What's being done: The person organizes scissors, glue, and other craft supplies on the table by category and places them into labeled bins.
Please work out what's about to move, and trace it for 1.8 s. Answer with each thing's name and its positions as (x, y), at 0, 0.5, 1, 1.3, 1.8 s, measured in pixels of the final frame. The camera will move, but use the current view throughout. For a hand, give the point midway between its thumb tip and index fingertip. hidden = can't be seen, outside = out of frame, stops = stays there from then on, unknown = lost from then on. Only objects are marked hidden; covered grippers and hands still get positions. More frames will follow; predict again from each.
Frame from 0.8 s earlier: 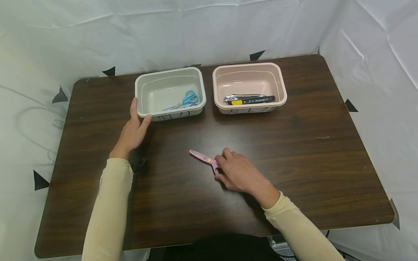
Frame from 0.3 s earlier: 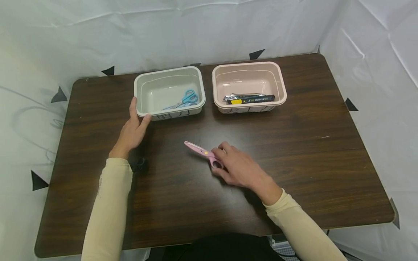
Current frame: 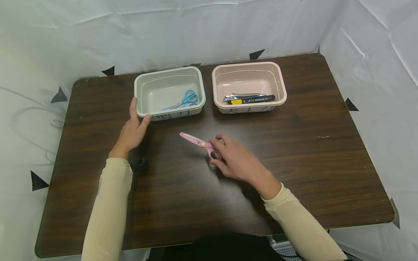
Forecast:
pink scissors: (203, 144) (200, 127) (191, 114) (189, 109) (185, 101)
right hand: (211, 151) (208, 133) (201, 120) (200, 115) (195, 107)

